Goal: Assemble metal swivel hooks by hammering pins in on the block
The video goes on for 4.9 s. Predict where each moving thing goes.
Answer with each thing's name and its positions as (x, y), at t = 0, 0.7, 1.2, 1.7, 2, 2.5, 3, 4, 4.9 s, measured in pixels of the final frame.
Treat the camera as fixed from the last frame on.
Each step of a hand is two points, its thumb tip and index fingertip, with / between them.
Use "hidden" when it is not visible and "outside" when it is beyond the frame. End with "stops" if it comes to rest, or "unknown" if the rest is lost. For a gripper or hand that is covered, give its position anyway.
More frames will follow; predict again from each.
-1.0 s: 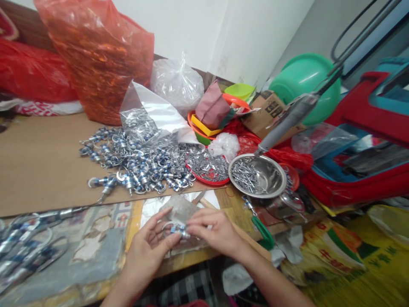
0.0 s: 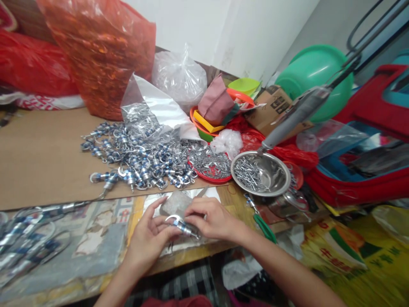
small hammer with wooden handle: (232, 224) (232, 224) (232, 224) (230, 223) (232, 215) (231, 240) (236, 228) stops
silver and blue swivel hook: (181, 226) (178, 224) (177, 223) (182, 227) (182, 226) (183, 227) (180, 221) (183, 216) (180, 218)
left hand: (182, 227)/(167, 199) (181, 226)/(168, 199) (182, 227)/(168, 200) (183, 226)/(168, 199) (183, 226)/(167, 199) (183, 226)/(167, 197) (176, 222)/(173, 221) (178, 220)/(182, 215) (176, 220)/(176, 204)
right hand: (187, 219)/(183, 222) (182, 216)/(173, 210) (181, 218)/(174, 213) (213, 206)/(213, 194) (228, 218)/(223, 205) (229, 240)/(212, 221) (218, 182)/(213, 176) (206, 165)/(206, 164) (183, 211)/(178, 206)

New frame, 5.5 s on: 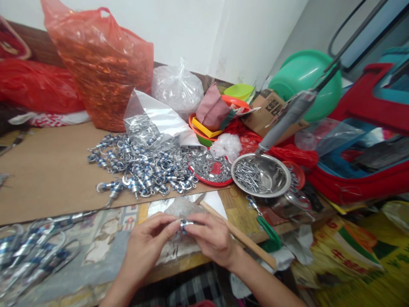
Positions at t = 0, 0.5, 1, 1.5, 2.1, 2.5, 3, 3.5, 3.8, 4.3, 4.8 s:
small hammer with wooden handle: (235, 231) (235, 231) (235, 231) (235, 231) (235, 231) (235, 231) (234, 228) (238, 244) (233, 225) (234, 231) (234, 231)
left hand: (178, 223)/(180, 224) (179, 227)/(182, 228) (184, 229)/(170, 207) (180, 228)/(163, 206) (180, 228)/(164, 206) (180, 229)/(163, 207) (180, 229)/(163, 206) (182, 229)/(163, 206) (181, 229)/(178, 221) (182, 230)/(185, 230) (184, 229)/(182, 215)
right hand: (193, 233)/(183, 228) (197, 237)/(183, 236) (208, 184)/(204, 181) (212, 170)/(211, 170) (182, 225)/(175, 222) (219, 215)/(218, 205) (231, 231)/(223, 208) (232, 246)/(213, 225) (220, 221)/(213, 205) (206, 171)/(207, 167) (196, 206)/(190, 205)

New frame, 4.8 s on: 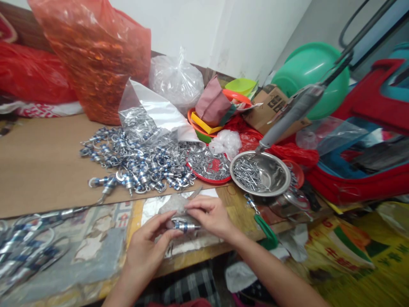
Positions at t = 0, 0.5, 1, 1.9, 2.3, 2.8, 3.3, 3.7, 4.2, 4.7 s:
small hammer with wooden handle: (231, 233) (231, 233) (231, 233) (231, 233) (231, 233) (231, 233) (231, 233) (230, 228) (229, 224) (226, 246)
left hand: (179, 227)/(177, 213) (177, 229)/(181, 226) (177, 230)/(181, 225) (183, 231)/(167, 202) stops
right hand: (192, 204)/(186, 203) (188, 233)/(180, 226) (194, 235)/(184, 234) (210, 172)/(205, 165) (196, 205)/(194, 206) (186, 223)/(182, 225) (184, 225)/(180, 226) (185, 221)/(181, 219) (221, 224)/(217, 212) (229, 250)/(213, 231)

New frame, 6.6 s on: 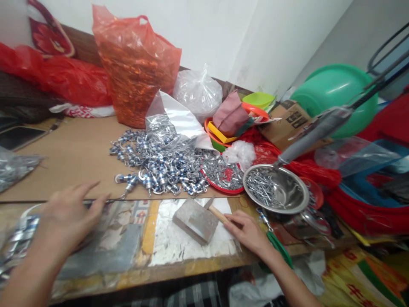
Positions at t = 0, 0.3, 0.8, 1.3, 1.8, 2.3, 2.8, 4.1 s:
small hammer with wooden handle: (234, 227) (253, 238) stops
silver and blue swivel hook: hidden (132, 177) (187, 220) (193, 227) (202, 230) (204, 236) (199, 237) (195, 234)
right hand: (227, 221)/(223, 215) (217, 181)/(217, 175) (224, 173)/(222, 173) (197, 222)/(193, 226) (204, 238)/(200, 229) (215, 250)/(204, 246) (205, 246)/(201, 240) (201, 226)/(192, 229)

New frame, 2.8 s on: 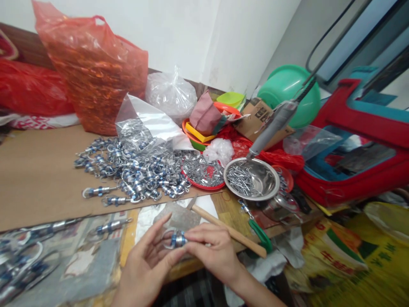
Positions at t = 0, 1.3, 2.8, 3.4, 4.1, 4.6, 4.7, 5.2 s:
small hammer with wooden handle: (226, 229) (226, 229) (224, 229) (229, 248) (222, 228) stops
left hand: (179, 244)/(169, 217) (174, 236)/(154, 212) (175, 237)/(154, 213) (176, 237)/(154, 213) (173, 243)/(176, 239) (173, 236)/(172, 221) (174, 237)/(173, 220) (176, 239)/(179, 241)
right hand: (183, 248)/(179, 242) (181, 229)/(171, 234) (226, 236)/(216, 218) (226, 248)/(215, 231) (208, 179)/(201, 180) (180, 222)/(177, 226) (177, 229)/(175, 235) (189, 249)/(182, 238)

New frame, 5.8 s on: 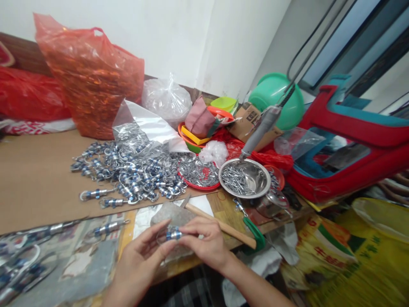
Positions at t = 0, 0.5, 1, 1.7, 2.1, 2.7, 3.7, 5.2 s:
small hammer with wooden handle: (219, 224) (219, 224) (219, 224) (219, 224) (217, 225) (217, 236) (217, 225) (217, 225)
left hand: (173, 239)/(170, 224) (169, 230)/(153, 212) (167, 232)/(153, 210) (168, 233)/(154, 209) (168, 232)/(154, 210) (169, 232)/(153, 208) (166, 231)/(167, 232) (172, 236)/(167, 219)
right hand: (176, 243)/(174, 236) (198, 178)/(197, 175) (199, 180)/(197, 178) (165, 229)/(161, 227) (208, 222)/(207, 212) (222, 245)/(201, 234) (199, 173)/(198, 171) (178, 239)/(174, 233)

